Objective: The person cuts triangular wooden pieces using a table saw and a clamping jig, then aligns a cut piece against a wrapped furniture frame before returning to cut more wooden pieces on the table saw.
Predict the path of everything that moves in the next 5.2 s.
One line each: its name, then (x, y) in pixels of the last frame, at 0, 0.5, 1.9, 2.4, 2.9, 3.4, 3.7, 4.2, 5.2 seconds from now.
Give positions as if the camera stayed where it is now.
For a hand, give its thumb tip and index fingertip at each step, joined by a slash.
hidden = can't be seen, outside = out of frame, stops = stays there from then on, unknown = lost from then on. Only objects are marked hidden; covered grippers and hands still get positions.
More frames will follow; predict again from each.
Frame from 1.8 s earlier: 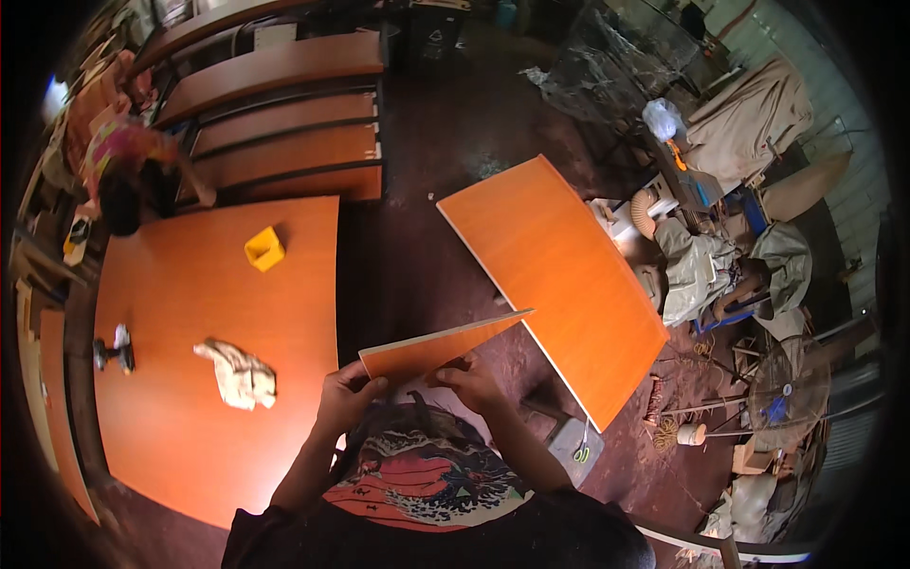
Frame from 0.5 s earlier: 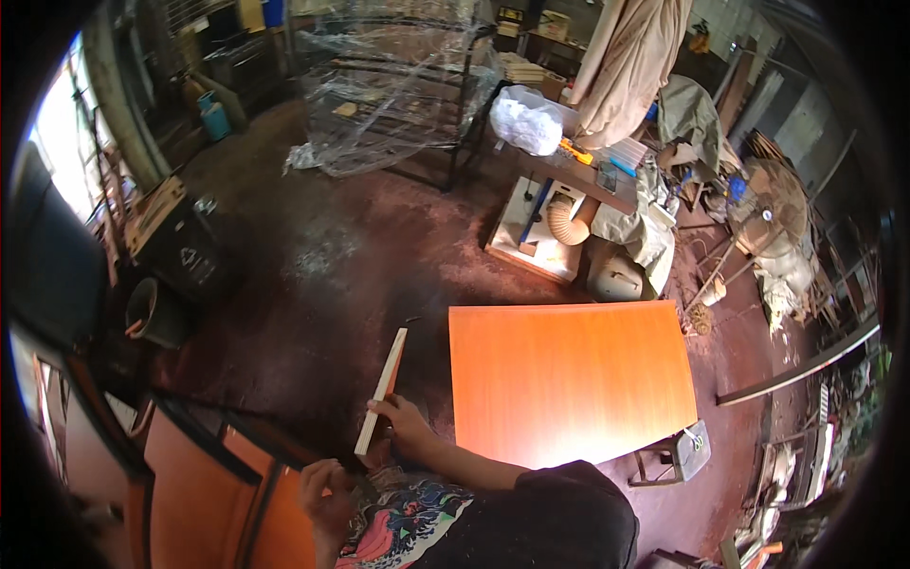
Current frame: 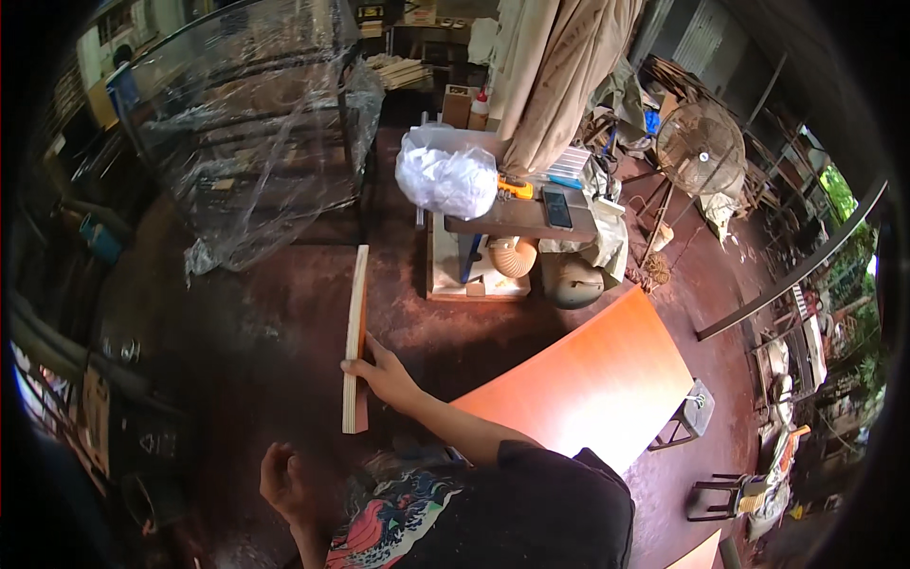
triangular orange-brown wooden piece: (357, 346) (343, 166) (343, 56) (343, 55) stops
left hand: (293, 457)/(280, 444) (250, 260)/(246, 252) (337, 68)/(317, 57) (326, 48)/(322, 48) (333, 56)/(318, 43) (336, 48)/(321, 40) (326, 47)/(313, 43) stops
right hand: (345, 362)/(353, 333) (345, 152)/(349, 149) (344, 45)/(353, 51) (343, 43)/(352, 50) (341, 45)/(355, 47) stops

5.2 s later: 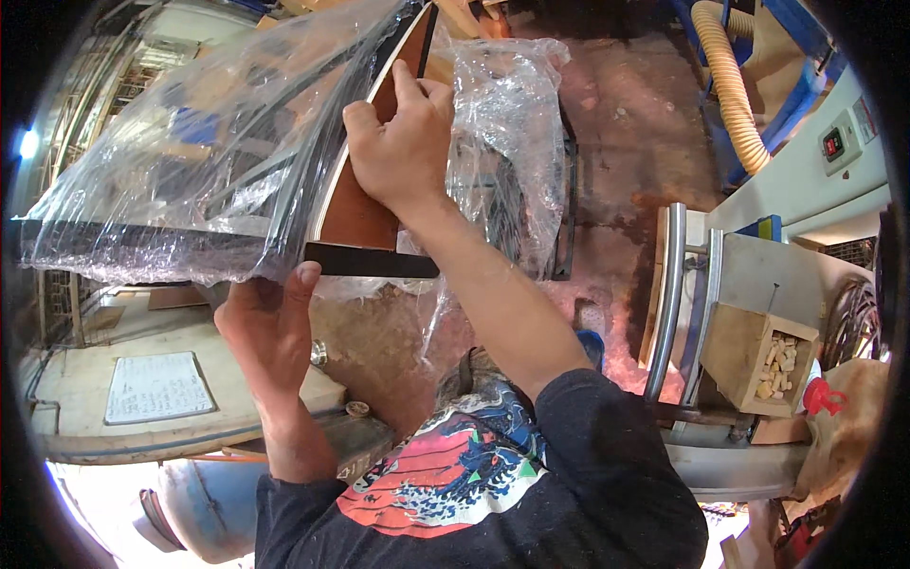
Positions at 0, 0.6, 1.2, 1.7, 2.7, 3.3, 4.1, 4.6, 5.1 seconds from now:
triangular orange-brown wooden piece: (367, 164) (359, 160) (357, 151) (403, 148) (381, 161) (355, 153) (345, 158) (332, 167) (332, 166)
left hand: (298, 260)/(278, 257) (246, 265)/(232, 277) (312, 216)/(263, 200) (317, 223)/(274, 206) (372, 277)/(330, 248) (326, 270)/(277, 257) (367, 332)/(272, 301) (319, 287)/(234, 279) (312, 230)/(268, 214)
right hand: (360, 103)/(400, 64) (329, 121)/(401, 88) (325, 114)/(408, 85) (390, 68)/(425, 54) (401, 60)/(398, 53) (356, 80)/(392, 60) (350, 67)/(386, 43) (335, 90)/(378, 54) (335, 88)/(378, 52)

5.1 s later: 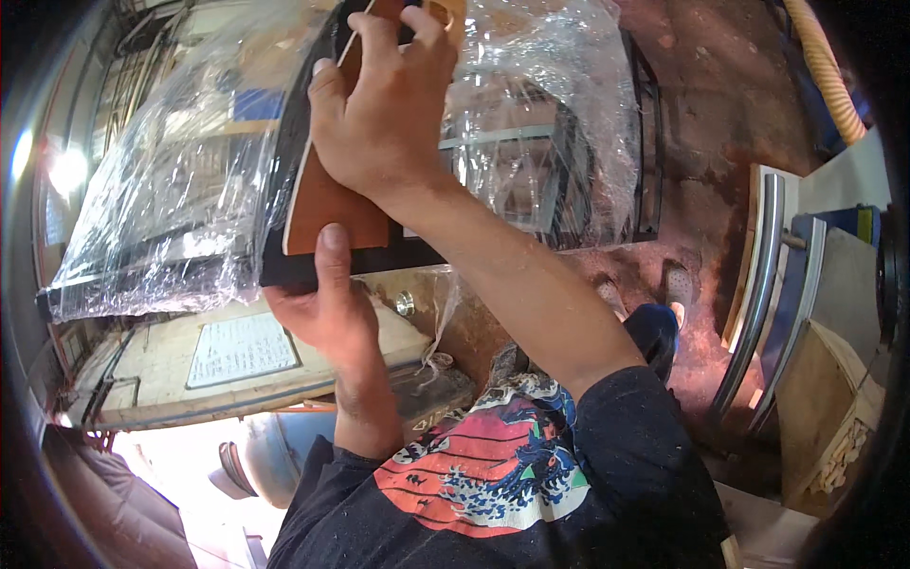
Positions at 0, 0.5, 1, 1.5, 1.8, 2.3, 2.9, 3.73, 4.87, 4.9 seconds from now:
triangular orange-brown wooden piece: (344, 149) (341, 155) (306, 135) (335, 142) (342, 140) (341, 138) (359, 112) (532, 529) outside outside
left hand: (328, 225)/(291, 208) (321, 234)/(284, 211) (271, 251)/(243, 228) (316, 250)/(285, 219) (299, 257)/(279, 221) (216, 288)/(246, 229) (296, 234)/(291, 204) (393, 126)/(454, 114) outside outside
right hand: (330, 64)/(371, 13) (347, 125)/(384, 71) (358, 195)/(326, 144) (355, 203)/(330, 149) (361, 189)/(337, 142) (362, 192)/(339, 148) (311, 161)/(360, 115) (490, 503)/(550, 541) outside outside

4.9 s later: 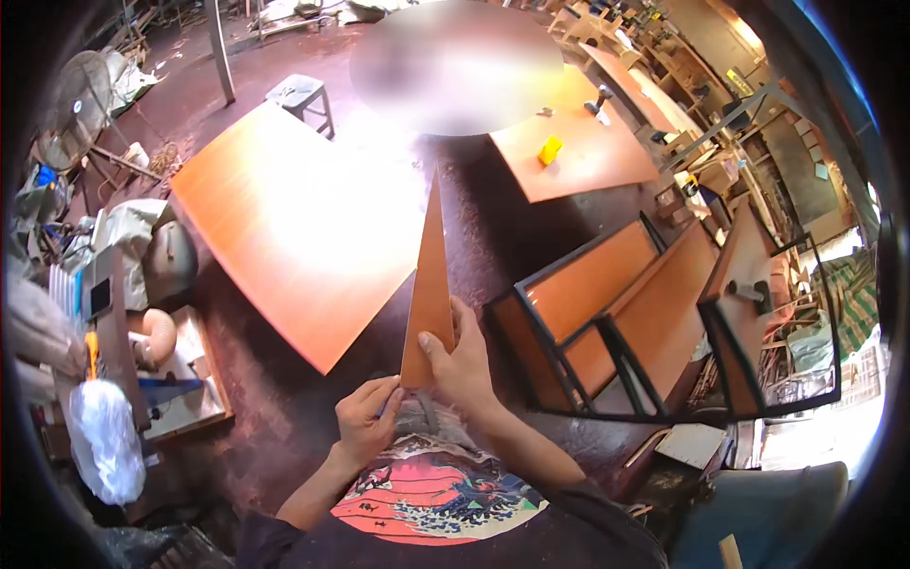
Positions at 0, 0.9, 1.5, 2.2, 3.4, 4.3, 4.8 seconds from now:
triangular orange-brown wooden piece: (428, 302) (499, 91) (461, 22) outside outside outside outside
left hand: (400, 393)/(398, 378) (485, 123)/(481, 123) (448, 33)/(448, 30) outside outside outside outside
right hand: (425, 335)/(446, 297) (500, 100)/(507, 93) (459, 30)/(466, 29) outside outside outside outside

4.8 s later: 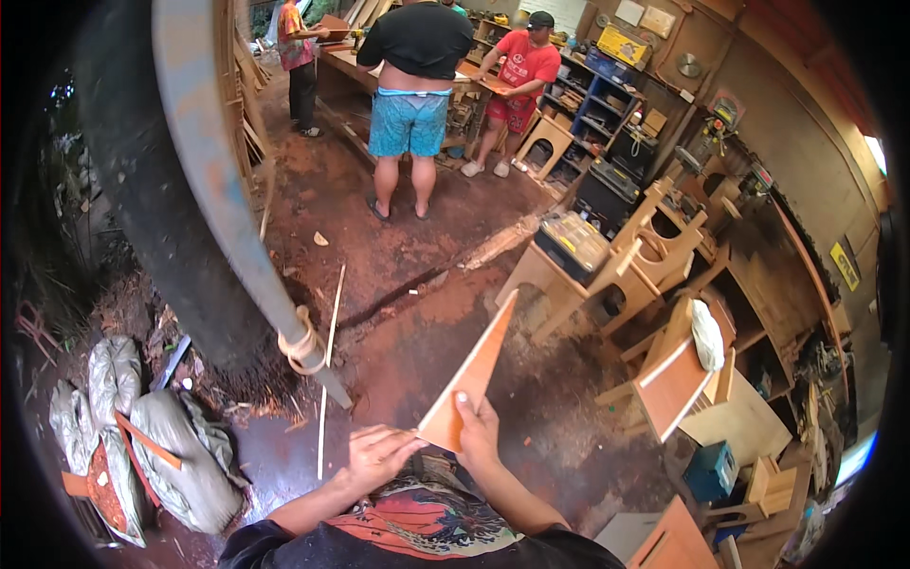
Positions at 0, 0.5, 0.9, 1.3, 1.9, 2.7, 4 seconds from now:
triangular orange-brown wooden piece: (468, 384) (398, 187) (315, 136) (327, 107) (270, 76) (259, 64) (265, 42)
left hand: (421, 439)/(415, 431) (389, 230)/(382, 221) (323, 164)/(317, 162) (315, 113)/(312, 111) (271, 82)/(269, 80) (259, 66)/(257, 69) (260, 43)/(260, 45)
right hand: (462, 391)/(457, 386) (396, 199)/(395, 201) (319, 141)/(321, 144) (325, 114)/(326, 119) (271, 76)/(270, 80) (282, 58)/(282, 62) (283, 39)/(285, 40)

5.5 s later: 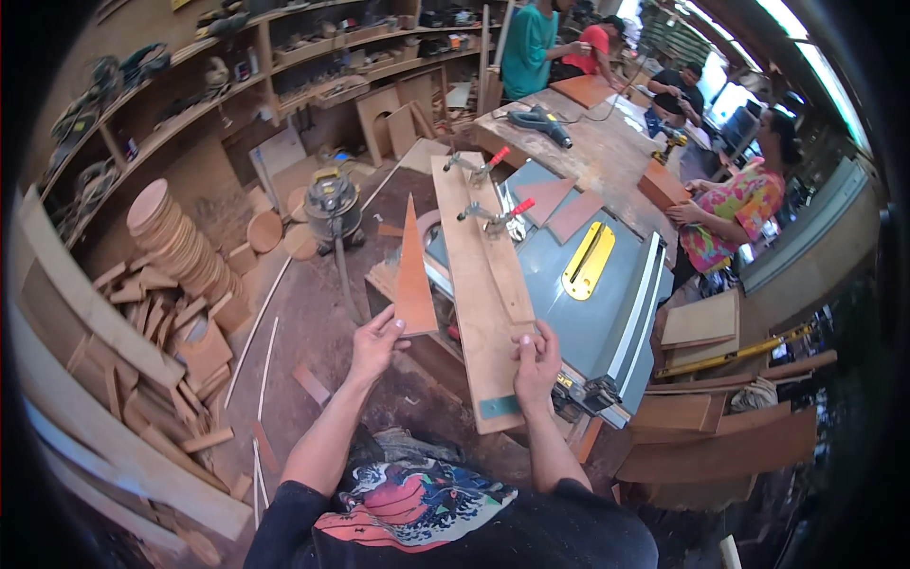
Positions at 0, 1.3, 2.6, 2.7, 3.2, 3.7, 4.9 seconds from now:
triangular orange-brown wooden piece: (412, 282) (455, 248) (454, 235) (453, 232) (456, 242) stops
wooden jig with red toggle clamps: (486, 284) (475, 248) stops
left hand: (402, 315)/(397, 301) (456, 274)/(449, 285) (453, 258)/(443, 269) (442, 235)/(435, 247) (462, 211)/(428, 192) (459, 211)/(433, 188) (460, 210)/(434, 187)
right hand: (526, 336)/(536, 320) (526, 207)/(525, 212) (505, 201)/(508, 203) stops

